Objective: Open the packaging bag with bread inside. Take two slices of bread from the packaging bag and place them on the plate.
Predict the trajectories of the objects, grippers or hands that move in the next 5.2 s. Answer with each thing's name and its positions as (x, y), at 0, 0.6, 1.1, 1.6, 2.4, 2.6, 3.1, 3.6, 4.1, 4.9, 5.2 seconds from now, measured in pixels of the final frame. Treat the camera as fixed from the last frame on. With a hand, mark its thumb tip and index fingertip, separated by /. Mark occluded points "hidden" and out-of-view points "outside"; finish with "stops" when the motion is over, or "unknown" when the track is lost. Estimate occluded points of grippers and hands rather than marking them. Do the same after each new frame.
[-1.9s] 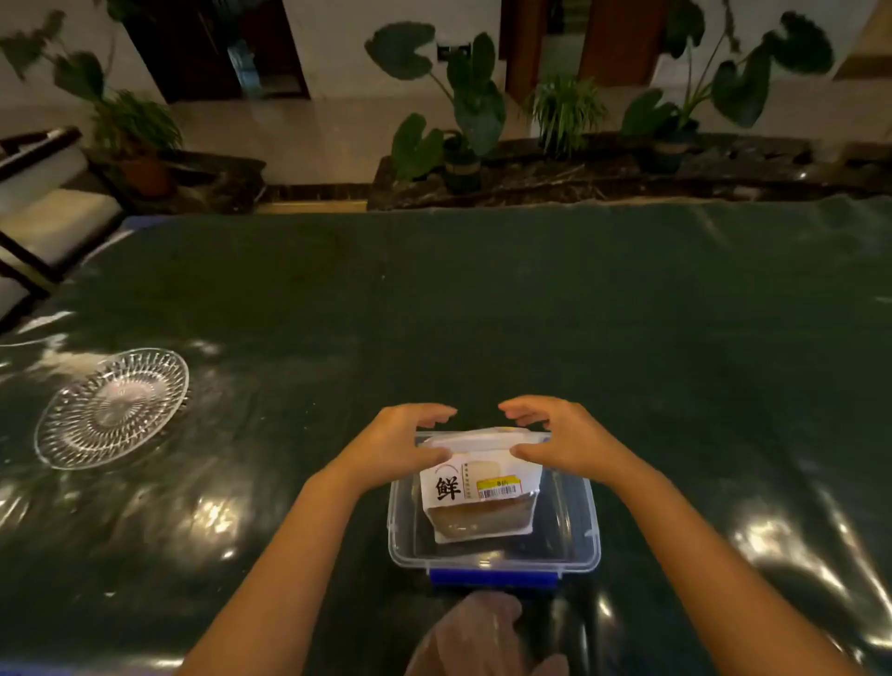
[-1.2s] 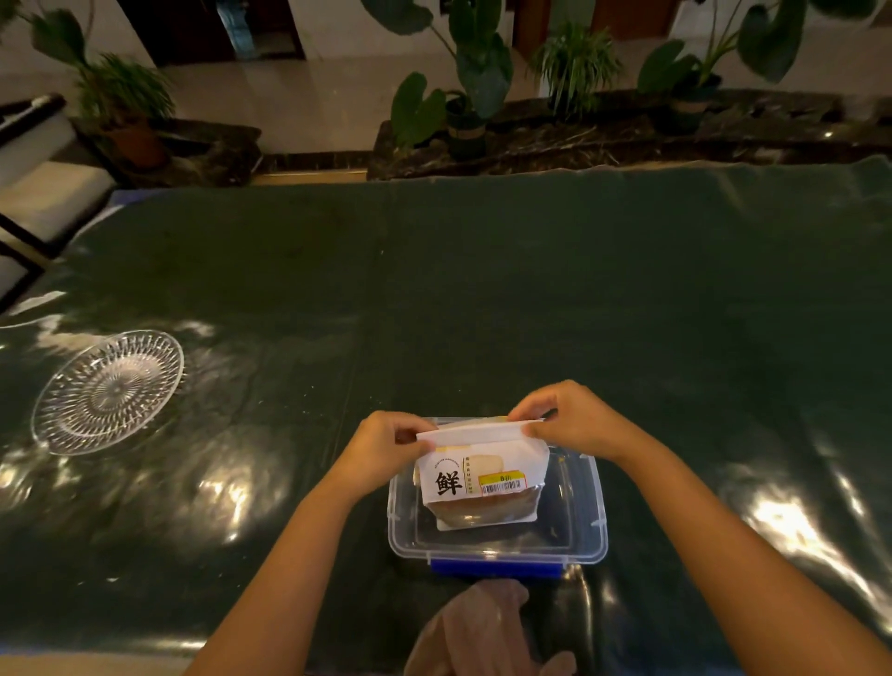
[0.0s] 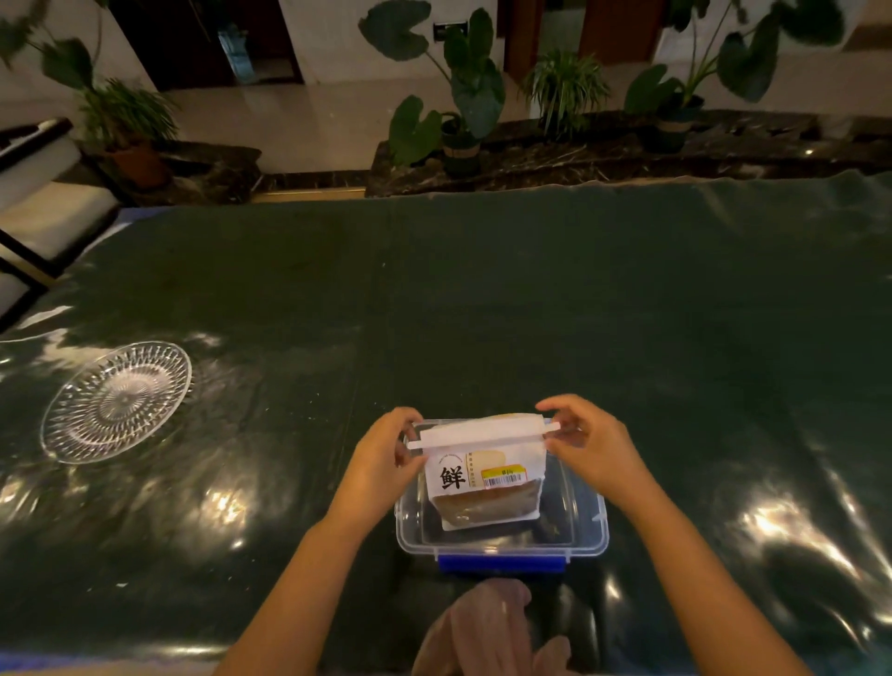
white paper bread bag: (484, 471) (487, 468) (490, 465) (489, 469) (491, 465) (495, 467) (492, 449) (490, 470) (493, 460) (496, 459) (503, 463)
pair of bread slices: hidden hidden hidden hidden hidden hidden (488, 451) (488, 451) (488, 451) (459, 445) (468, 449)
left hand: (430, 454)/(433, 427) (449, 432)/(455, 417) (455, 429)/(457, 411) (452, 415)/(460, 420) (472, 475)/(481, 443) (474, 492)/(485, 457) (485, 569)/(496, 528) (471, 418)/(472, 432) (442, 487)/(440, 463) (427, 518)/(444, 503) (435, 519)/(448, 507)
right hand: (543, 442)/(535, 414) (519, 395)/(524, 415) (509, 411)/(515, 416) (512, 403)/(510, 406) (497, 410)/(492, 416) (501, 407)/(488, 409) (502, 353)/(495, 350) (513, 428)/(507, 415) (543, 474)/(504, 405) (458, 447)/(464, 432) (465, 445)/(474, 435)

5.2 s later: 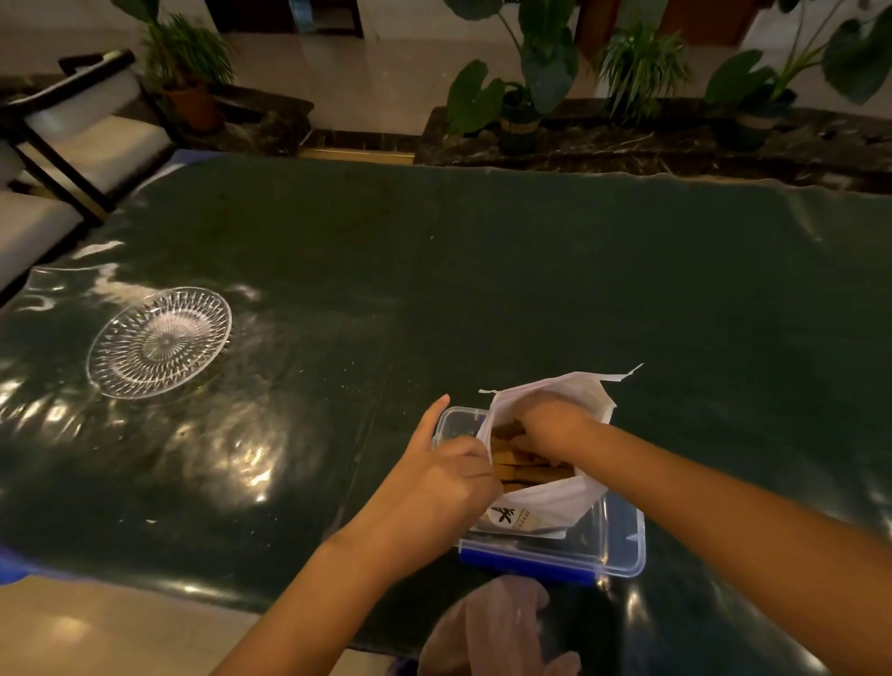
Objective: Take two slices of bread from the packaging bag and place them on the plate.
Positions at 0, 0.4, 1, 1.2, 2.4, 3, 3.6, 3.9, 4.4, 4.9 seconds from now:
pair of bread slices: (510, 449) (507, 452) (507, 449) (511, 449) (549, 378) (189, 497) outside (9, 377) (102, 307) (163, 297)
left hand: (472, 519)/(489, 510) (467, 519)/(481, 509) (464, 507)/(481, 499) (465, 507)/(484, 499) (429, 369)/(467, 362) (122, 525)/(151, 490) outside outside/(0, 378) (85, 311)/(88, 296) (149, 300)/(158, 287)
right hand: (503, 442)/(512, 432) (506, 464)/(504, 445) (507, 461)/(501, 447) (507, 448)/(510, 441) (606, 350)/(560, 333) (251, 434)/(247, 412) (39, 447)/(49, 396) (68, 359)/(77, 327) (133, 302)/(155, 283) (184, 296)/(207, 281)

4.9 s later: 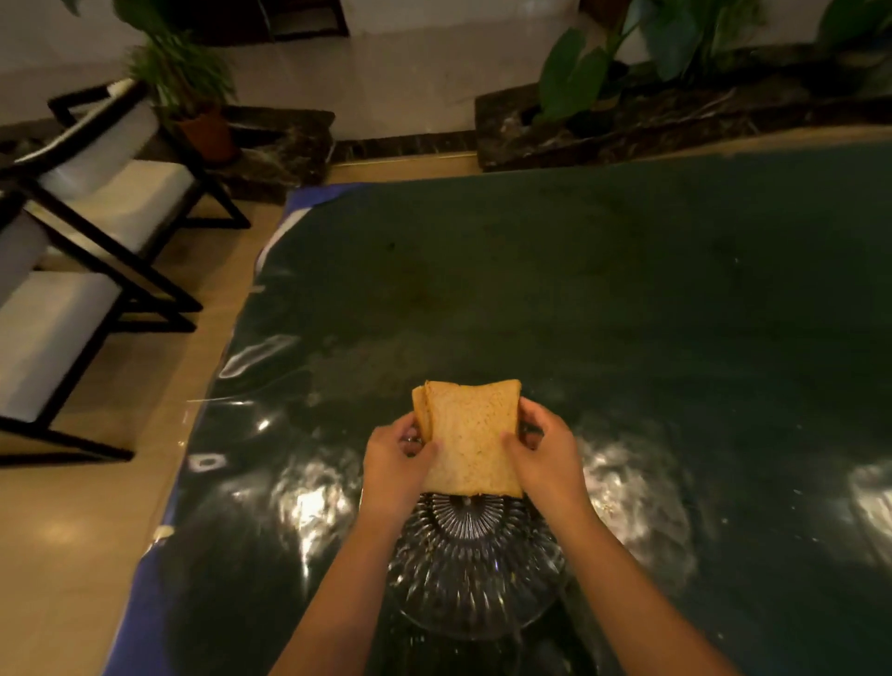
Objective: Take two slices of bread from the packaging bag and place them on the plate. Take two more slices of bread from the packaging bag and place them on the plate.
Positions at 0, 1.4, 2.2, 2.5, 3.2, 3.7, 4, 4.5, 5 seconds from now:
left hand: (435, 441)/(428, 413) (447, 448)/(441, 434) (430, 454)/(429, 436) (428, 458)/(428, 436) (645, 612)/(619, 526) unknown
right hand: (501, 428)/(514, 394) (509, 458)/(513, 418) (502, 456)/(500, 438) (503, 457)/(504, 429) (684, 576)/(688, 502) unknown

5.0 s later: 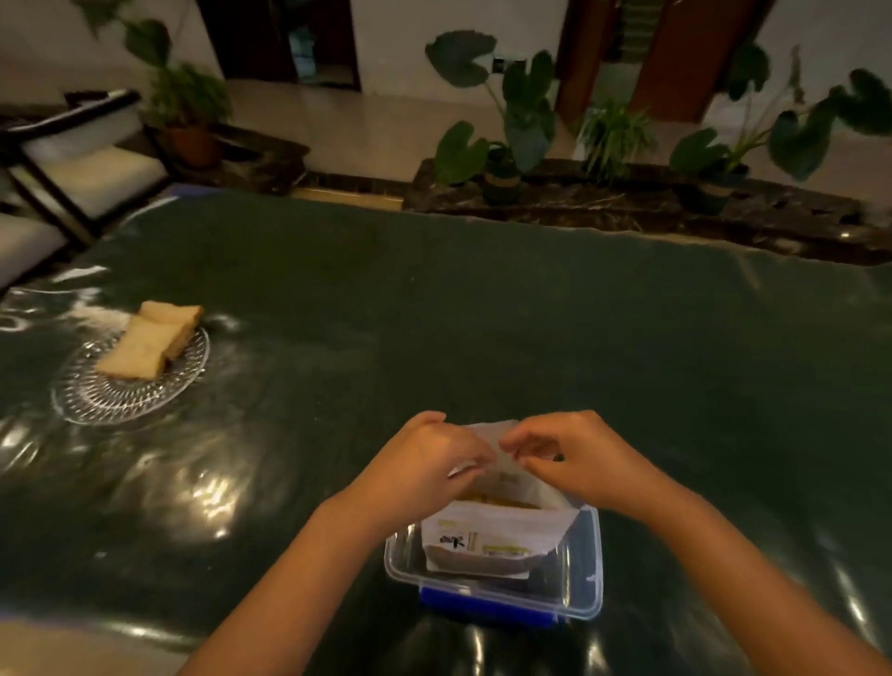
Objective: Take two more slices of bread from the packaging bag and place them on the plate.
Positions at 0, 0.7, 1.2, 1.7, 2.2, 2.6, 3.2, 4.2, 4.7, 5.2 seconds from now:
white paper bread bag: (495, 513) (492, 508) (493, 509) (517, 521) (517, 518) (500, 510) (480, 514) (480, 514) hidden hidden
pair of bread slices with a torn edge: (499, 499) (499, 499) (460, 513) (474, 514) (478, 513) (486, 488) (545, 442) outside outside (26, 334)
left hand: (485, 474)/(501, 465) (437, 543)/(436, 526) (415, 560)/(422, 562) (439, 552)/(449, 552) (441, 537)/(450, 539) (431, 514)/(440, 516) (481, 437)/(477, 397) outside outside (52, 349)/(42, 323)
right hand: (518, 464)/(489, 445) (496, 500)/(467, 466) (464, 502)/(466, 485) (460, 508)/(466, 498) (457, 507)/(454, 496) (493, 475)/(488, 467) (569, 418)/(558, 382) (8, 486)/(19, 432) (6, 378)/(40, 335) (101, 349)/(117, 331)

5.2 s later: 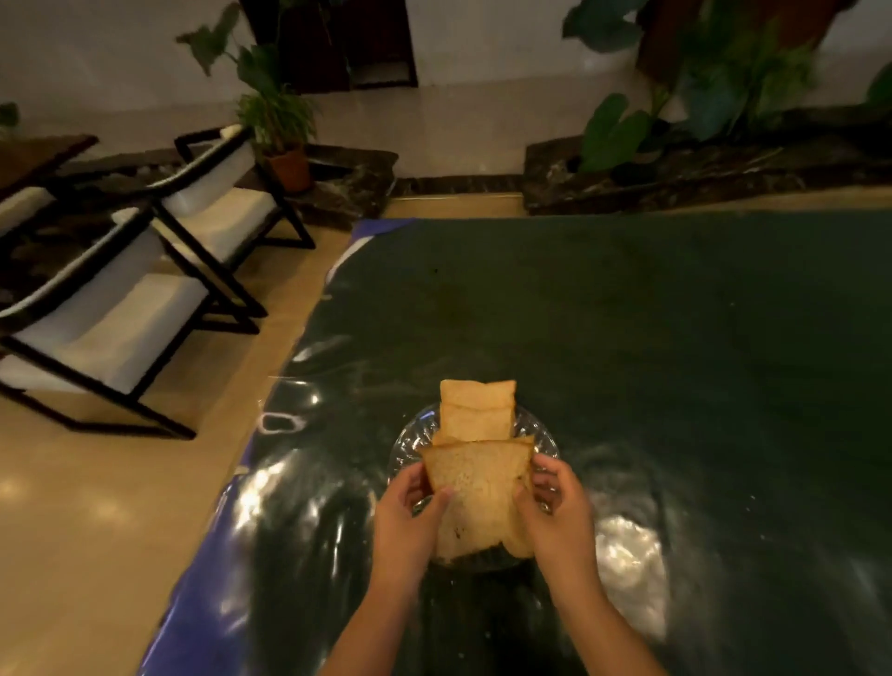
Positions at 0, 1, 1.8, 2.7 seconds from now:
pair of bread slices with a torn edge: (479, 498) (469, 475) (467, 482) (469, 497)
left hand: (450, 492)/(440, 461) (446, 471)/(442, 445) (443, 484)/(437, 464) (435, 508)/(433, 488)
right hand: (512, 486)/(527, 458) (495, 473)/(514, 444) (493, 483)/(507, 457) (501, 515)/(507, 487)

